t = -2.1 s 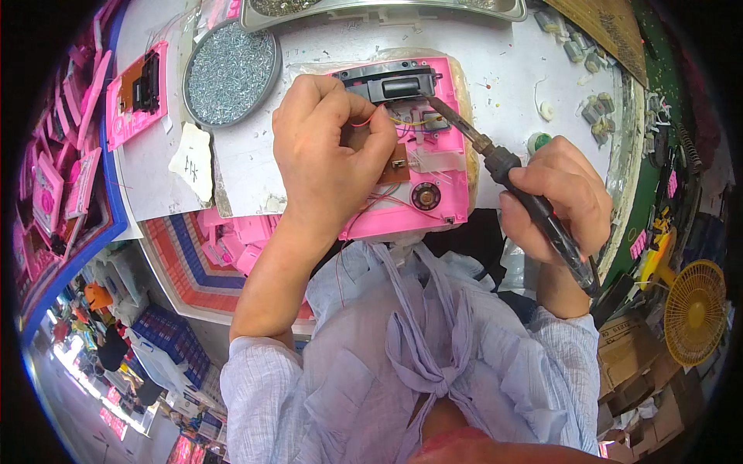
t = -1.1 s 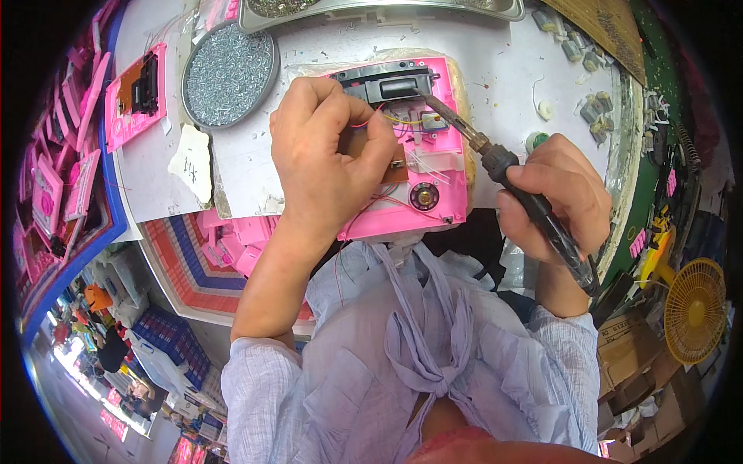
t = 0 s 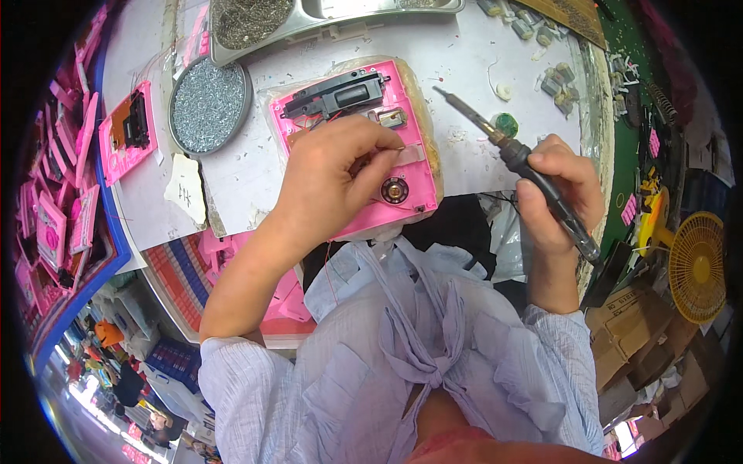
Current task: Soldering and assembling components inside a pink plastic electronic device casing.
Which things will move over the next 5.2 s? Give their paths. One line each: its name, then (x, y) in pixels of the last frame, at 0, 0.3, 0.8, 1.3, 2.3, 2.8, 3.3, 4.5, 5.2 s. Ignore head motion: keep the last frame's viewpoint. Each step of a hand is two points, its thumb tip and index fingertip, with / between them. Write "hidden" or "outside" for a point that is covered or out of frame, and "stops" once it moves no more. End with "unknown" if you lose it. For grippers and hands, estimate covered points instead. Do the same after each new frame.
black soldering iron: (525, 166) (504, 187) (478, 181) (470, 178) (507, 128) (472, 136) (459, 132) (699, 216) (674, 116)
left hand: (386, 166)/(391, 154) (374, 180)/(379, 168) (378, 180)/(379, 166) (377, 182)/(380, 169) (376, 186)/(381, 171) (375, 189)/(382, 175) (375, 190)/(382, 175) (369, 181)/(380, 171) (365, 198)/(379, 171)
right hand: (517, 181)/(534, 156) (510, 210)/(513, 183) (484, 199)/(481, 179) (481, 200)/(476, 181) (527, 141)/(509, 115) (480, 172)/(472, 149) (470, 159)/(456, 145) (699, 200)/(699, 198) (410, 198)/(420, 191)

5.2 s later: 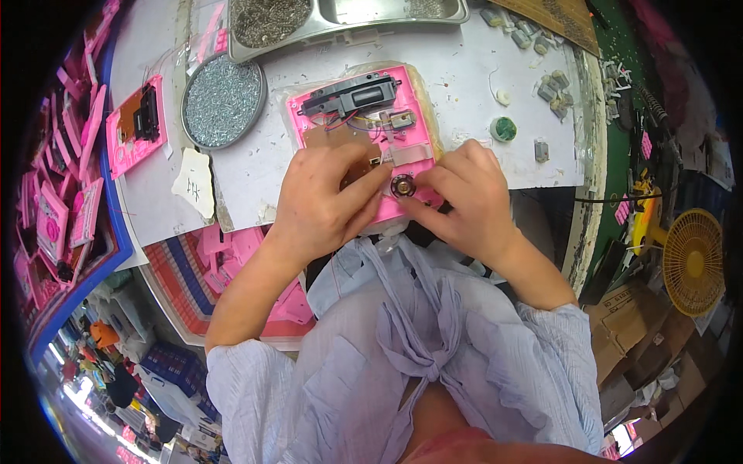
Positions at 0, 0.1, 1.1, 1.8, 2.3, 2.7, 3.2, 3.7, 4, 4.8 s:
pink plastic back cover: hidden hidden hidden hidden hidden hidden (335, 50) (375, 145) (368, 148) (366, 145)
left hand: (373, 194)/(388, 167) (374, 194)/(389, 168) (376, 137)/(379, 118) (363, 157)/(383, 125) (379, 131)/(382, 114) (394, 104)/(393, 88) (345, 106)/(319, 60) (356, 198)/(303, 127) (350, 200)/(299, 137) (233, 120)/(226, 118)
right hand: (415, 194)/(425, 187) (412, 195)/(425, 188) (412, 120)/(425, 120) outside unknown

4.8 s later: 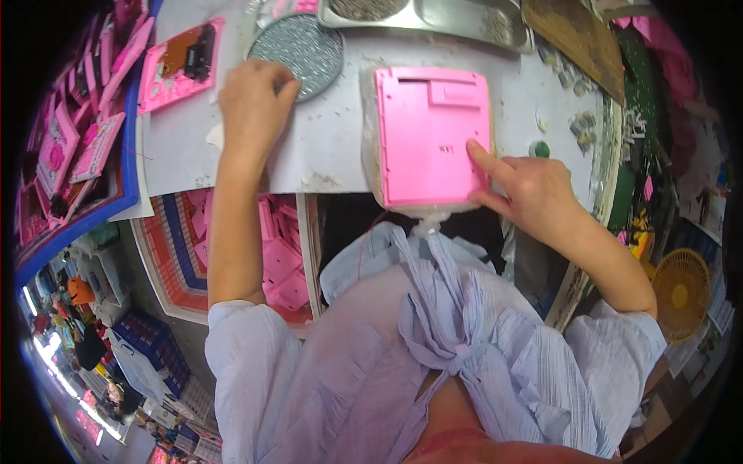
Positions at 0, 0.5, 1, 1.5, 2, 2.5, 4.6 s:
left hand: (297, 82)/(288, 79) (294, 77)/(287, 79) (285, 66)/(280, 70) (301, 79)/(306, 77) (315, 120)/(317, 118) (357, 102)/(362, 101) (338, 56)/(318, 64)
right hand: (481, 192)/(473, 147) (307, 53)/(308, 46) (332, 17)/(341, 11) (490, 72)/(484, 73) (479, 82)/(483, 72) (481, 79)/(482, 68) (478, 139)/(479, 123)

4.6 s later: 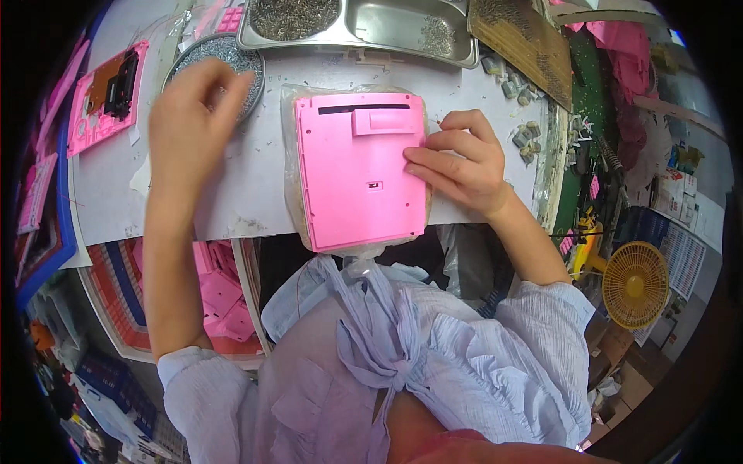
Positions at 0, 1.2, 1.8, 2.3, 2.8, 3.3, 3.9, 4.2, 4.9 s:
grey electric screwdriver: hidden hidden hidden hidden (609, 255) (593, 293) (537, 319) (559, 304) (554, 224)
left hand: (255, 84)/(236, 94) (217, 114)/(207, 122) (239, 164)/(229, 171) (327, 214)/(322, 212) (388, 229)/(389, 223) (385, 235)/(388, 228) (371, 208)/(369, 203) (374, 208)/(371, 202) (367, 216)/(372, 203)
right hand: (412, 166)/(412, 150) (443, 152)/(440, 130) (406, 216)/(410, 204) (616, 47)/(596, 17) (607, 281)/(599, 208) (562, 341)/(559, 278) (455, 310)/(472, 284) (478, 312)/(489, 287) (473, 218)/(485, 193)

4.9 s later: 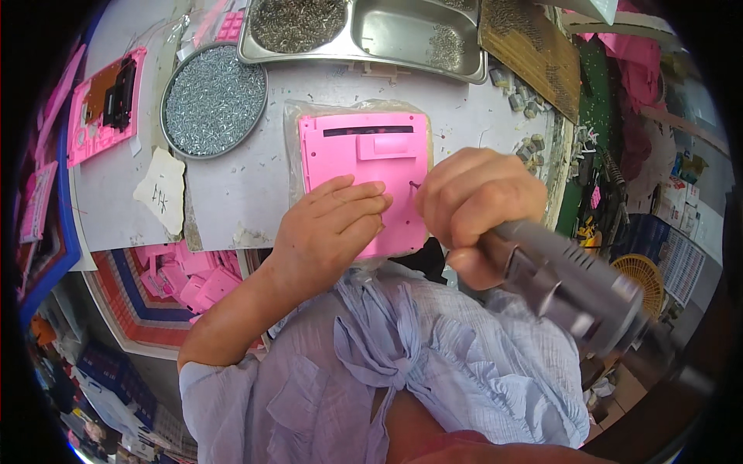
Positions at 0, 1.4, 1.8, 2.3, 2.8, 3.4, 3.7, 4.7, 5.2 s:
grey electric screwdriver: (546, 269) (268, 328) (172, 93) (146, 176) (148, 397) (256, 425) (290, 403) (330, 433) (611, 269)
left hand: (371, 231)/(376, 219) (332, 204)/(321, 181) (226, 120)/(220, 122) (243, 124)/(234, 121) (309, 199)/(301, 190) (280, 220)/(264, 228) (307, 234)/(296, 236) (325, 248)/(341, 219) (369, 223)/(388, 190)
right hand: (470, 262)/(485, 232) (504, 371)/(468, 274) (307, 91)/(310, 84) (302, 152)/(351, 133) (395, 356)/(346, 242) (305, 320)/(324, 286) (298, 293)/(312, 281) (312, 357)/(327, 337) (539, 201)/(534, 188)

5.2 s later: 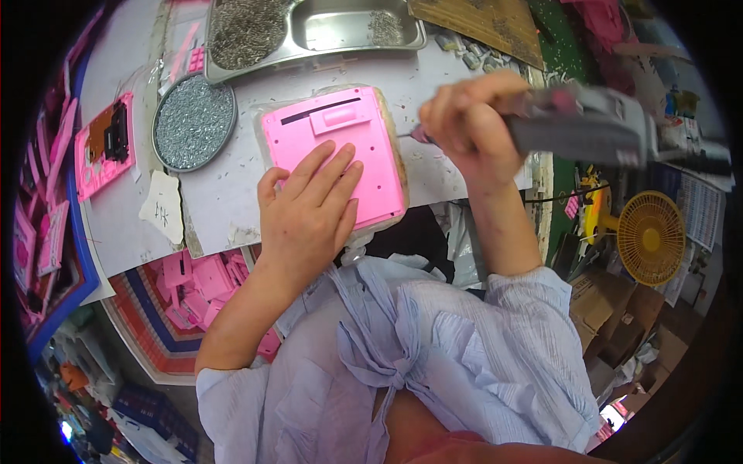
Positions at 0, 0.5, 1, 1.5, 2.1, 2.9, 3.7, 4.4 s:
pink casing with circuit board and speaker: hidden hidden (303, 164) (224, 299) hidden hidden hidden hidden
pink plastic back cover: (337, 157) (337, 157) (294, 171) (217, 302) (153, 329) hidden hidden hidden
grey electric screwdriver: (551, 125) (537, 173) (611, 187) (522, 21) outside stops
pink casing with brown circuit board: (104, 146) (104, 146) (104, 146) (104, 146) (98, 156) (345, 167) (331, 166) (334, 164)
left hand: (346, 201)/(355, 165) (339, 202)/(355, 165) (268, 164)/(246, 139) (223, 313)/(222, 318) (75, 195)/(83, 192) (339, 262)/(322, 225) (335, 239)/(334, 206) (330, 262)/(336, 248)
right hand: (473, 113)/(468, 105) (436, 176)/(447, 168) (637, 152)/(587, 102) (512, 7)/outside (442, 167)/(457, 99) (371, 127)/(368, 137) (333, 146)/(356, 144) (358, 241)/(345, 211)

